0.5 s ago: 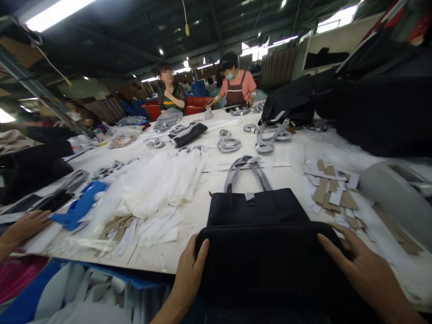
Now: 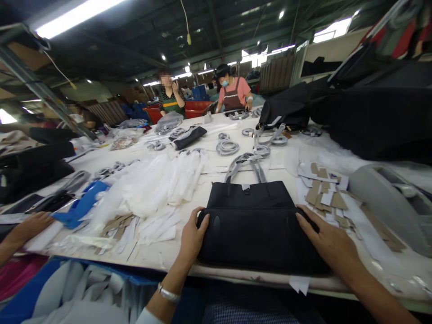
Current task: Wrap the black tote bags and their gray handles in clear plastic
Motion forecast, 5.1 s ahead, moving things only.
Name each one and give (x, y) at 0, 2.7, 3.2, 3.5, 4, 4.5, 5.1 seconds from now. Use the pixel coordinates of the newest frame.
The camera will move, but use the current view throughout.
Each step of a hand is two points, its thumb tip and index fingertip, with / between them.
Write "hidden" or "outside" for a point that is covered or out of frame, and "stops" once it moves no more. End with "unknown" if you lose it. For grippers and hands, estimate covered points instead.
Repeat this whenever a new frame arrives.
translucent white plastic strip: hidden (221, 114) (243, 192) (245, 136) (239, 194) (254, 197) (209, 194)
right hand: (310, 221)/(295, 212) (238, 119)/(235, 111) (267, 192)/(261, 187) (288, 148)/(279, 138) (261, 212)/(269, 221) (256, 231)/(249, 215) (259, 232)/(252, 213)

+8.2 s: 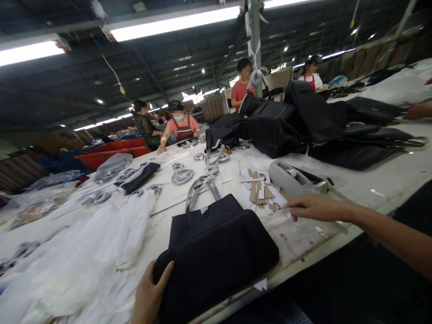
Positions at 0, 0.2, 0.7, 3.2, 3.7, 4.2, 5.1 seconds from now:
long clear plastic strip: hidden hidden hidden (267, 185) (282, 188) (275, 191) (281, 203)
right hand: (291, 212)/(289, 218) (294, 194)/(290, 186) (263, 215)/(264, 218) (260, 196)/(263, 197) (266, 198)/(267, 192) (269, 194)/(271, 194) (277, 235)/(294, 249)

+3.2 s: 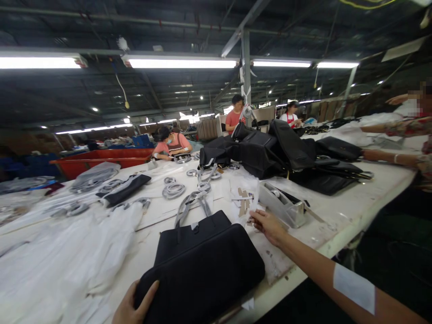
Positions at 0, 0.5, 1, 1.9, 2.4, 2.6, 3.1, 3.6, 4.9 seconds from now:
black tote bag with gray handles: (200, 267) (200, 267) (199, 266) (206, 269) (204, 272) (206, 271) (205, 269) (204, 264) (198, 236)
long clear plastic strip: (255, 200) (267, 203) (261, 206) (266, 215) stops
right hand: (248, 212)/(251, 213) (254, 214)/(254, 209) (257, 211)/(258, 211) (263, 249)/(278, 263) (213, 254)/(221, 244) (210, 252)/(224, 246) (209, 249)/(223, 245) (254, 245)/(254, 245) unknown

